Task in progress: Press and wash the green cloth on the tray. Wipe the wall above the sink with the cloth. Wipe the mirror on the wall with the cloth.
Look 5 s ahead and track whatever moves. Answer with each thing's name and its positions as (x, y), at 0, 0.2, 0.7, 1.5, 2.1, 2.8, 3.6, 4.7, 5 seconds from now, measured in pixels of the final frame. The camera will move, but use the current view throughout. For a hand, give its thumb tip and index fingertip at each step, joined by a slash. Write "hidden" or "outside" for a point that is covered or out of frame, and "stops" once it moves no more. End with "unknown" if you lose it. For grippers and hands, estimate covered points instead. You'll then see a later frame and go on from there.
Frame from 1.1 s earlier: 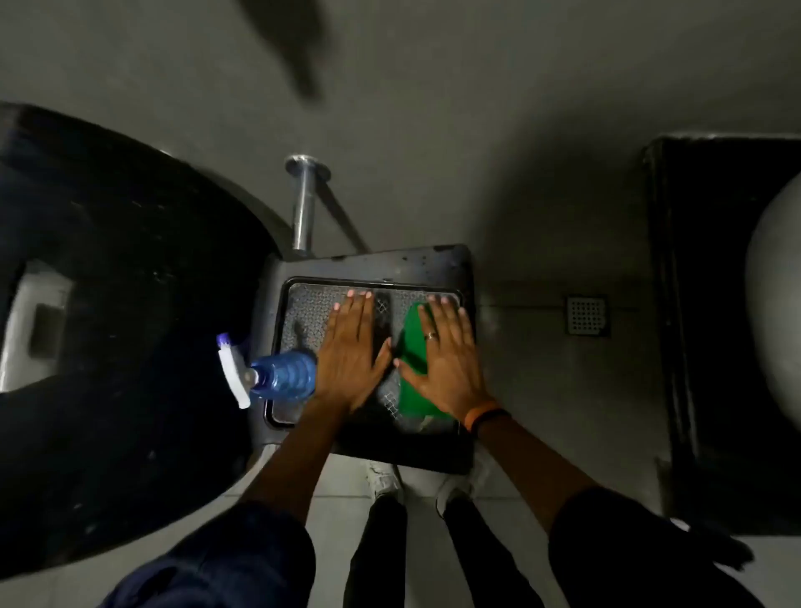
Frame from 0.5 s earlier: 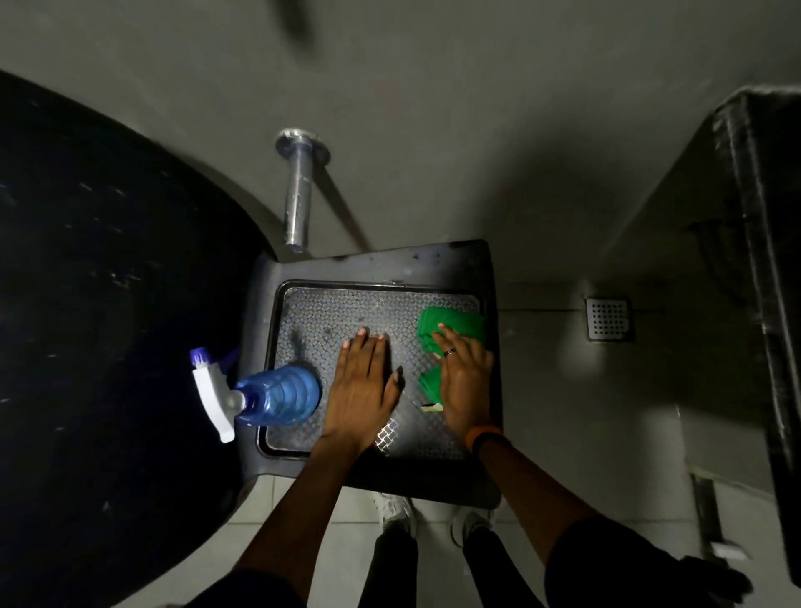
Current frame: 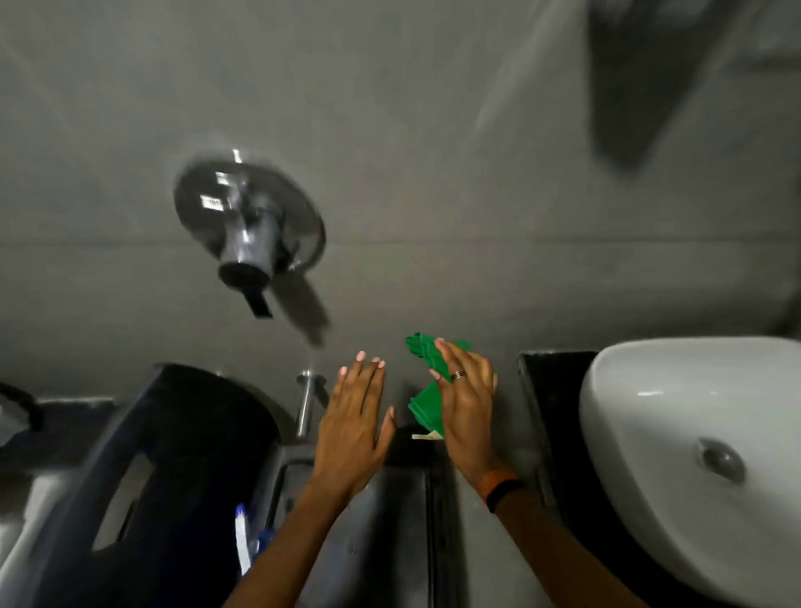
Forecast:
green cloth: (434, 382) (519, 206) hidden hidden hidden hidden outside outside outside
left hand: (393, 395)/(379, 352) (433, 227)/(395, 148) unknown
right hand: (448, 366)/(447, 331) (527, 191)/(542, 126) unknown

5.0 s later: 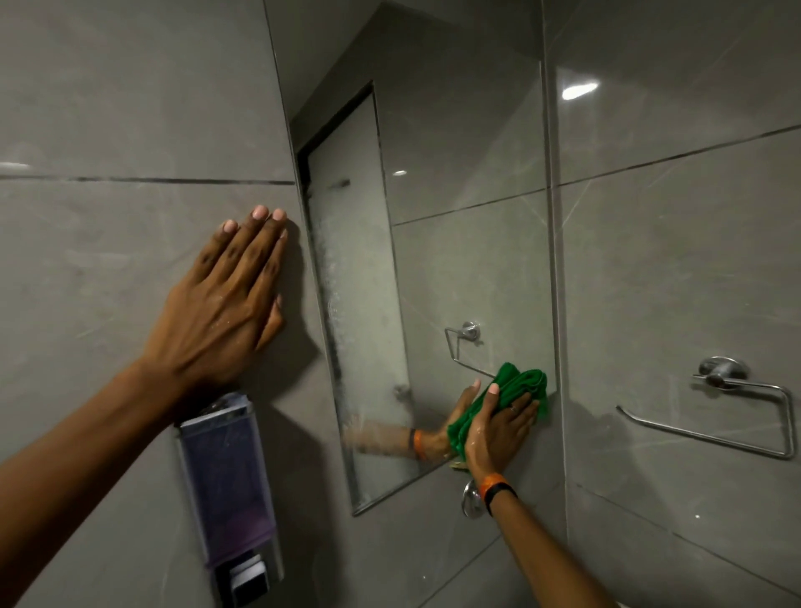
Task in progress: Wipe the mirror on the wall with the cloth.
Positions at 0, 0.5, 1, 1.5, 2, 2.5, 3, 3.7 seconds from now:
green cloth: (502, 411) (411, 455) (395, 423) (354, 248) (320, 52) outside (110, 35) outside
left hand: (280, 294)/(273, 225) (256, 303)/(250, 229) (257, 302)/(249, 229) (256, 275)/(241, 205) (213, 203)/(184, 122) (132, 186)/(95, 93) outside outside
right hand: (492, 392)/(527, 402) (391, 444)/(442, 438) (374, 401)/(430, 396) (322, 209)/(390, 203) outside outside outside outside

